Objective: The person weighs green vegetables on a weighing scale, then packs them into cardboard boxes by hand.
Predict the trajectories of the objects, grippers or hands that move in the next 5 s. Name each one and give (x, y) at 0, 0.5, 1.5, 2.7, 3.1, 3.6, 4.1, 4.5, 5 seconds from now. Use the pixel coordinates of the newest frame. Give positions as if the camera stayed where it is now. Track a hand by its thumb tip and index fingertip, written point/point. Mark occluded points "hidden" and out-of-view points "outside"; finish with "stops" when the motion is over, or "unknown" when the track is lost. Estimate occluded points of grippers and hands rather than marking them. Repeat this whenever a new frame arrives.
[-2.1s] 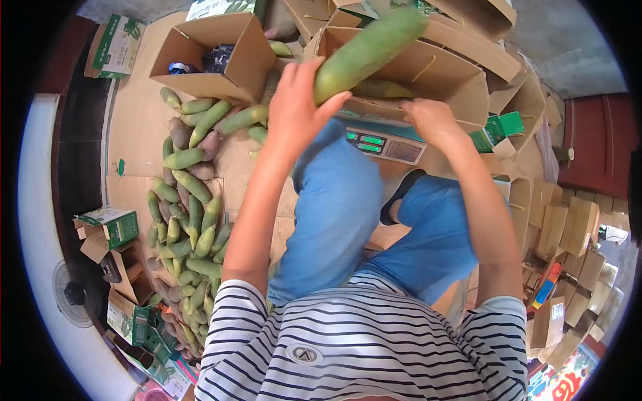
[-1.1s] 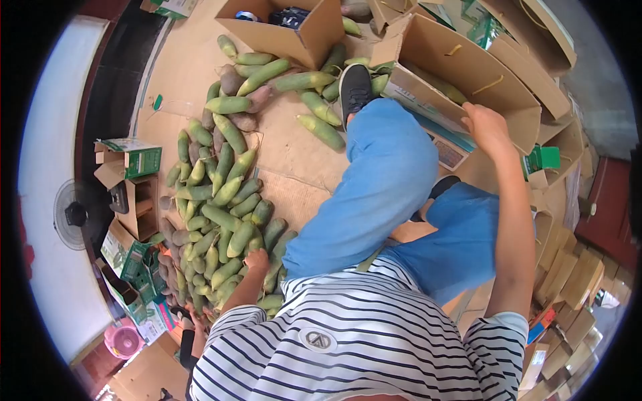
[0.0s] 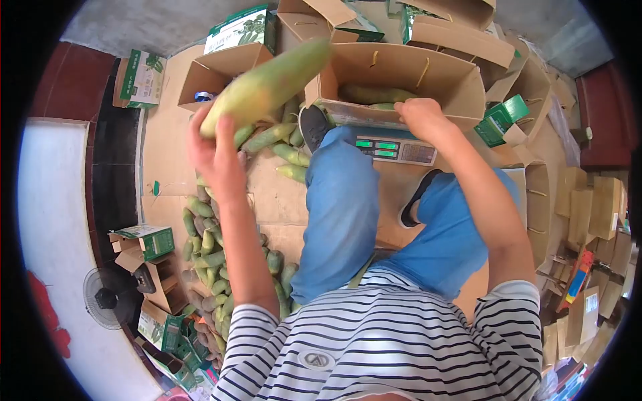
green radish with yellowish end: (266, 87) (364, 98) (364, 98) (364, 98) (364, 98) (364, 98) (364, 98) (364, 98) hidden
green radish: (274, 262) (273, 262) (272, 262) hidden hidden hidden (394, 93) stops
thick green radish: hidden hidden hidden hidden (287, 277) (291, 273) (286, 272) (264, 127) (381, 93)
left hand: (224, 115)/(213, 104) (284, 258)/(276, 252) (269, 277)/(262, 269) (299, 275)/(294, 271) (277, 286)/(271, 280) (298, 286)/(286, 278) (292, 274)/(278, 267) (253, 145)/(225, 132) (303, 238)/(293, 230)
right hand: (409, 115)/(405, 114) (409, 115)/(406, 116) (406, 113)/(403, 114) (400, 114)/(396, 104) (399, 112)/(395, 99) (400, 114)/(396, 102) (404, 113)/(404, 112) stops

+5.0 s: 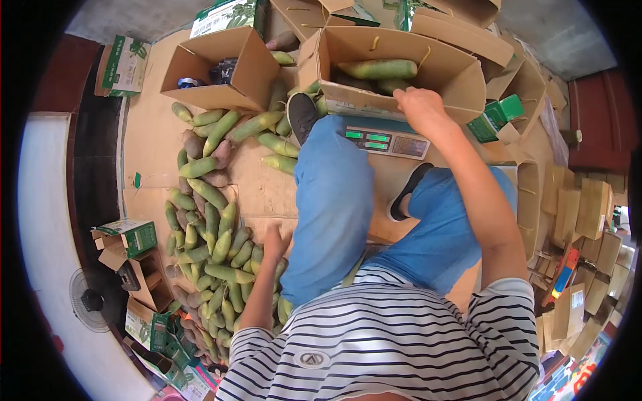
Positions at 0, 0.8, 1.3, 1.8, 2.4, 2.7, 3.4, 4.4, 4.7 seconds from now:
long green radish: (278, 271) (279, 262) (362, 55) (401, 72) stops
light green radish: (229, 274) (229, 274) (229, 274) (229, 274) (229, 274) (225, 272) (229, 267) (395, 58) (455, 86)
left hand: (291, 232)/(280, 224) (284, 265)/(291, 267) (347, 96)/(329, 51) (278, 242)/(267, 230) (277, 285)/(271, 287) (241, 275)/(239, 281) (232, 261)/(240, 262) (375, 84)/(360, 71) (410, 130)/(398, 93)
right hand: (407, 105)/(404, 103) (405, 105)/(403, 104) (405, 107)/(402, 105) (407, 106)/(405, 104) (400, 104)/(397, 90) (398, 105)/(396, 90) (397, 109)/(401, 101) stops

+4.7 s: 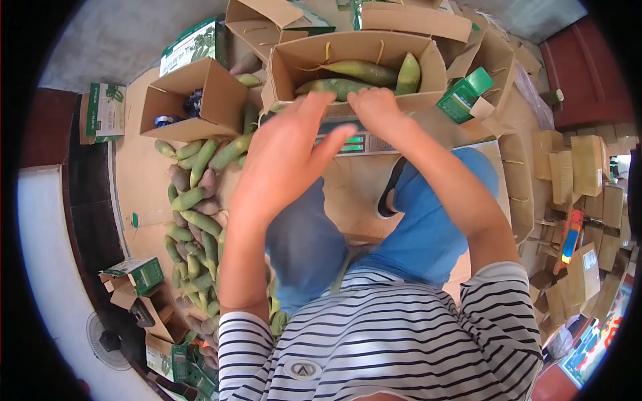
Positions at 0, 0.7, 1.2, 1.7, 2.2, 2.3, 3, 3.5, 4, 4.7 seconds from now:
cardboard box with yellow handles: (353, 78) (354, 77) (356, 74) (356, 74) (356, 74) (356, 74) (356, 74) (356, 74) (358, 75) (508, 226)
cardboard box with yellow handles: (512, 185) (512, 185) (512, 185) (499, 186) (519, 187) (529, 177) (511, 125) (510, 111) (516, 119) (516, 119)
thick green radish: (336, 88) (336, 88) (336, 88) (336, 88) (336, 88) (336, 88) (336, 88) (336, 88) (336, 88) (488, 194)
long green radish: (361, 71) (361, 71) (361, 71) (361, 71) (361, 71) (361, 71) (361, 71) (361, 71) (361, 71) (490, 223)
light green radish: (408, 75) (408, 75) (408, 75) (408, 75) (408, 75) (408, 75) (408, 75) (408, 75) (408, 75) (488, 265)
left hand: (346, 131)/(329, 97) (335, 107)/(323, 93) (340, 111)/(331, 94) (344, 118)/(345, 95) (336, 114)/(338, 97) (336, 114)/(338, 98) (337, 116)/(338, 100) (338, 114)/(338, 99) (345, 107)/(341, 100) (496, 224)/(498, 224)
right hand: (361, 108)/(359, 103) (362, 82)/(360, 66) (491, 95)/(490, 80) (495, 233)/(503, 228) (521, 219)/(522, 219) (532, 201)/(534, 202) (508, 139)/(512, 131) (509, 111)/(513, 104) (385, 43)/(388, 40) (511, 254)/(513, 253)

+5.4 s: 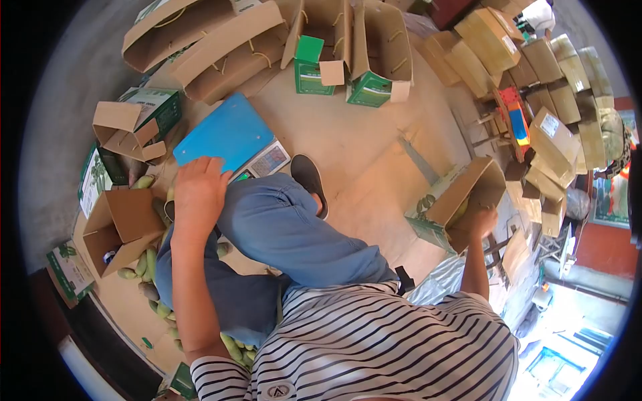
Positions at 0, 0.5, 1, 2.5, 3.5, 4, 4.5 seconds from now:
cardboard box with yellow handles: (379, 55) (374, 51) (372, 129) (184, 157) (178, 162) (193, 149) (193, 145)
left hand: (223, 173)/(219, 163) (217, 189)/(208, 184) (222, 189)/(213, 182) (143, 190)/(135, 187) (185, 201)/(175, 190) (184, 317)/(175, 314) (298, 347)/(294, 347)
right hand: (485, 209)/(492, 205) (381, 85)/(381, 75) (324, 155)/(330, 150) (212, 160)/(209, 150) (210, 166)/(199, 157) (208, 171)/(204, 164) (207, 173)/(204, 165)

